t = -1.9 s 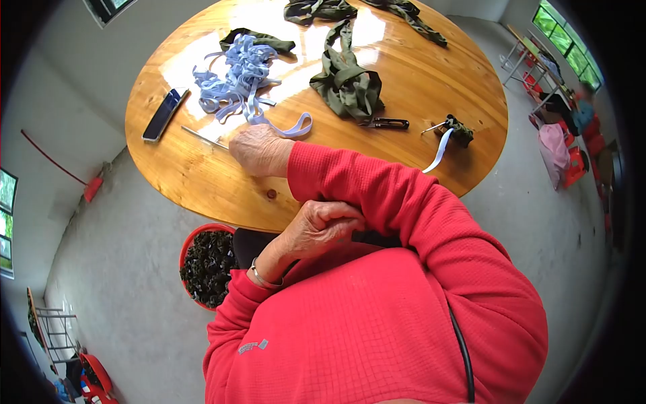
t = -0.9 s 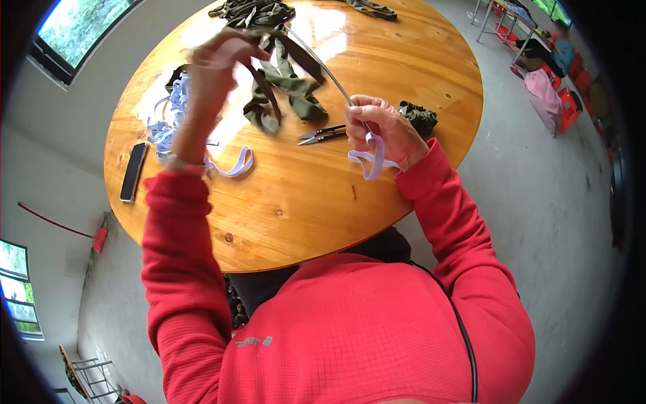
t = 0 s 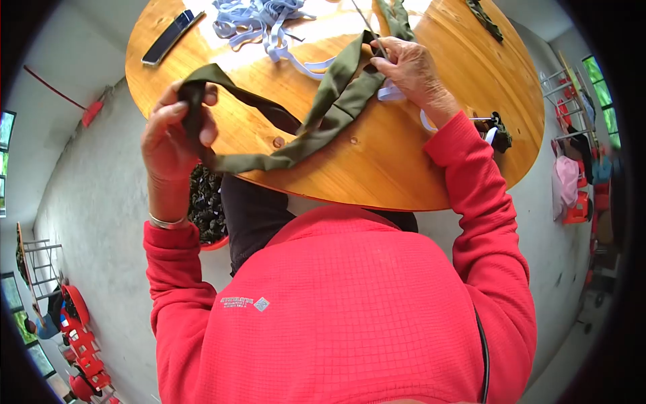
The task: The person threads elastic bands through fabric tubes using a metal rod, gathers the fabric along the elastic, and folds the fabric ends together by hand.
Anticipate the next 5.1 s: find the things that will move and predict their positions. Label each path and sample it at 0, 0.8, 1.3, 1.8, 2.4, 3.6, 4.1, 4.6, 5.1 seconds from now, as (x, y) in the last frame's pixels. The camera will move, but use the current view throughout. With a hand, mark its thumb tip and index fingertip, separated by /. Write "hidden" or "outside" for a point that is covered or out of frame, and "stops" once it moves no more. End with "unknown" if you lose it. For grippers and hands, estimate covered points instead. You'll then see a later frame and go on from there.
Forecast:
long thin metal rod: (366, 22) (366, 38) (389, 53) (322, 68) (313, 66) (313, 73) (328, 74) (319, 79) (332, 76)
pale blue elastic band: (392, 94) (410, 109) (424, 118) (391, 140) (392, 149) (388, 153) (391, 150) (394, 156) (401, 149)
olive green fabric tube loop: (288, 126) (293, 101) (296, 93) (293, 77) (286, 93) (294, 108) (297, 108) stops
left hand: (176, 104)/(198, 76) (247, 103)/(250, 72) (295, 118)/(301, 110) (333, 101)/(341, 94) (316, 118)/(332, 123) (321, 126)/(327, 130) (322, 124)/(330, 128) (335, 136)/(338, 139) (323, 125)/(331, 124)
right hand: (374, 57)/(372, 41) (387, 81)/(390, 81) (393, 87)/(386, 83) (345, 112)/(346, 118) (351, 122)/(355, 128) (348, 123)/(347, 129) (347, 124)/(352, 125) (349, 130)/(352, 134) (360, 118)/(365, 129)

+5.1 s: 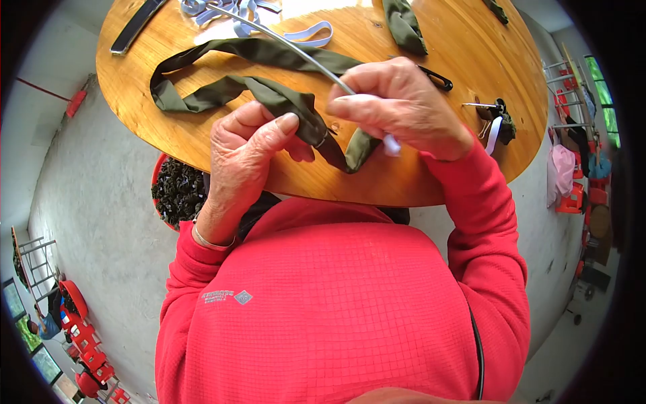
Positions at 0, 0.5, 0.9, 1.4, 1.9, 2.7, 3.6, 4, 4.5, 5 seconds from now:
long thin metal rod: (301, 53) (369, 155) (373, 145) (363, 144) (360, 66) (304, 41) (382, 49) (416, 164) (412, 169) (402, 164)
pale blue elastic band: (391, 145) (447, 160) (456, 162) (457, 166) (478, 160) (476, 158) (498, 144) (487, 191) (488, 189) (491, 184)
olive green fabric tube loop: (264, 93) (238, 79) (242, 80) (248, 78) (286, 89) (289, 75) (288, 78) (278, 68) (277, 67) (284, 73)
left hand: (290, 115)/(302, 113) (229, 90)/(240, 94) (261, 99)/(262, 105) (275, 107)/(275, 110) (273, 100)/(277, 109) (269, 106)/(292, 111) (305, 113)/(313, 110) (311, 106)/(320, 100) (316, 115)/(322, 108) (341, 136)/(341, 132)
right hand: (337, 106)/(345, 118) (456, 249)/(437, 223) (446, 235)/(429, 211) (427, 221)/(413, 201) (373, 139)/(370, 126) (340, 113)/(336, 116) (410, 124)/(394, 127) (465, 264)/(454, 250) (460, 262)/(449, 248) (443, 239)/(436, 228)

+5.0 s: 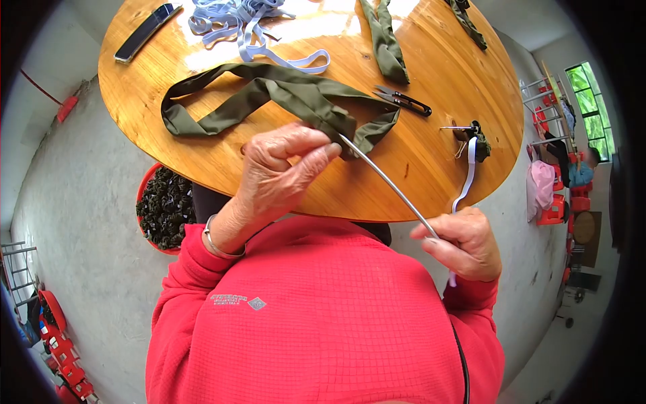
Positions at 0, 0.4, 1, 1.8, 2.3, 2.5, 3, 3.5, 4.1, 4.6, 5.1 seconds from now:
pale blue elastic band: (464, 192) (475, 179) (440, 232) (434, 221) (431, 212) (430, 208) (427, 196) (458, 187) (448, 184) (452, 190) (479, 152)
olive green fabric tube loop: (288, 97) (301, 116) (349, 163) (334, 144) (330, 120) (328, 147) (333, 147) (352, 114) (310, 91) (328, 104) (344, 117)
left hand: (334, 154)/(334, 151) (375, 206)/(376, 202) (264, 163)/(276, 150) (281, 147)/(280, 143) (268, 133)/(266, 127) (282, 151)/(274, 152) (243, 157)/(241, 143) (227, 107)/(248, 122) (179, 74)/(199, 78) (246, 98)/(248, 96) (300, 121)/(292, 114)
right hand: (424, 243)/(418, 234) (368, 187)/(362, 159) (442, 228)/(442, 190) (377, 182)/(422, 170) (392, 162)/(404, 99) (374, 149)/(379, 134) (435, 166)/(440, 160) (493, 140)/(490, 144) (448, 118)/(446, 131) (450, 127)/(450, 135) (366, 120)/(370, 120)

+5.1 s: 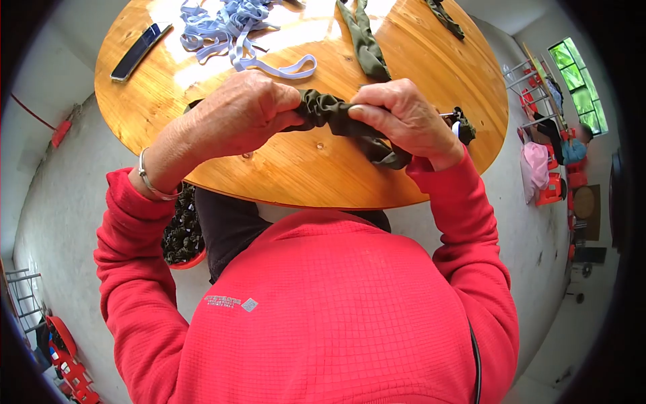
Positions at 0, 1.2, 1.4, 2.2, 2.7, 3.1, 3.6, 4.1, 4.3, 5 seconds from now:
pale blue elastic band: (455, 129) (420, 159) (425, 163) (453, 129) (389, 152) (397, 169) (394, 133) (408, 170) (407, 164) (443, 128)
olive green fabric tube loop: (331, 113) (298, 132) (296, 136) (302, 114) (288, 119) (285, 123) (285, 73) (289, 102) (302, 115) (324, 140)
left hand: (292, 121)/(284, 116) (231, 142)/(222, 157) (224, 150)/(224, 156) (259, 110)/(259, 108) (225, 119)/(213, 122) (215, 126)/(208, 143) (182, 85)/(158, 88) (200, 70)/(237, 77) (227, 104)/(239, 108) (302, 147)/(297, 145)
right hand: (350, 114)/(354, 114) (397, 110)/(403, 113) (415, 119)/(420, 120) (336, 112)/(345, 113) (367, 101)/(365, 76) (390, 99)/(408, 110) (412, 74)/(423, 92) (409, 92)/(420, 107) (422, 102)/(430, 115) (340, 144)/(355, 143)

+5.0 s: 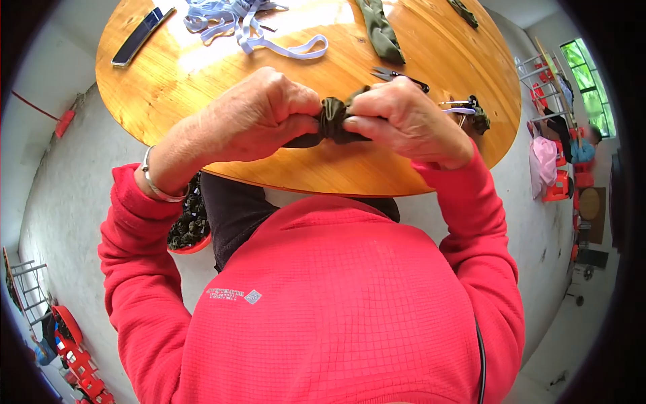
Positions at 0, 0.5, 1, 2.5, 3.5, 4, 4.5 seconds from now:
pale blue elastic band: (459, 111) (351, 125) (323, 88) hidden hidden hidden (329, 156)
olive green fabric tube loop: (333, 119) (324, 112) (314, 113) (301, 112) (306, 125) (302, 133) (311, 146)
left hand: (309, 126)/(304, 124) (259, 120)/(254, 118) (299, 100)/(292, 105) (253, 97)/(262, 97) (292, 128)/(277, 137) (266, 132)/(267, 129) (288, 145)/(290, 141)
right hand: (350, 124)/(365, 123) (387, 119)/(391, 123) (332, 108)/(337, 94) (362, 94)/(355, 90) (324, 123)/(324, 116) (340, 127)/(344, 118) (354, 146)/(353, 136)

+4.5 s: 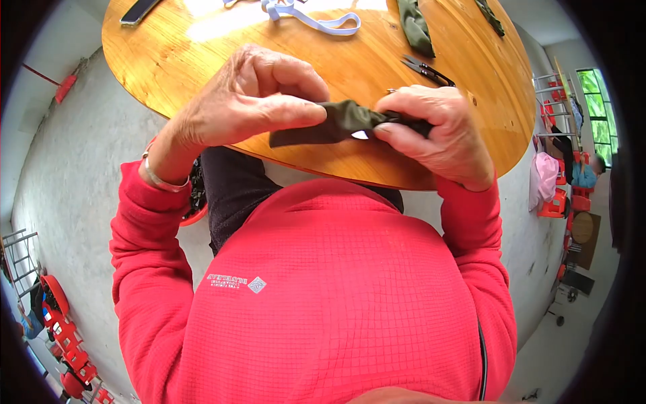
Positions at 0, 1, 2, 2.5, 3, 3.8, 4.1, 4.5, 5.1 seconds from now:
pale blue elastic band: (359, 134) (365, 116) (361, 104) (354, 112) (347, 103) (329, 102) (332, 96) (338, 95) (336, 102)
olive green fabric tube loop: (341, 121) (358, 140) (337, 127) (337, 135) (334, 124) (336, 121) (337, 116) stops
left hand: (316, 116)/(319, 112) (324, 132)/(331, 124) (291, 134)/(328, 94) (288, 136)/(309, 120) (280, 127)/(302, 98) (287, 118)/(287, 96) (291, 114)/(297, 96) (296, 122)/(302, 108) (292, 115)/(296, 93)
right hand: (387, 128)/(387, 118) (399, 133)/(388, 122) (376, 151)/(369, 137) (386, 162)/(371, 140) (370, 150)/(364, 131) (377, 146)/(364, 124) (378, 147)/(364, 126) (370, 138)/(361, 116) (372, 142)/(365, 121)

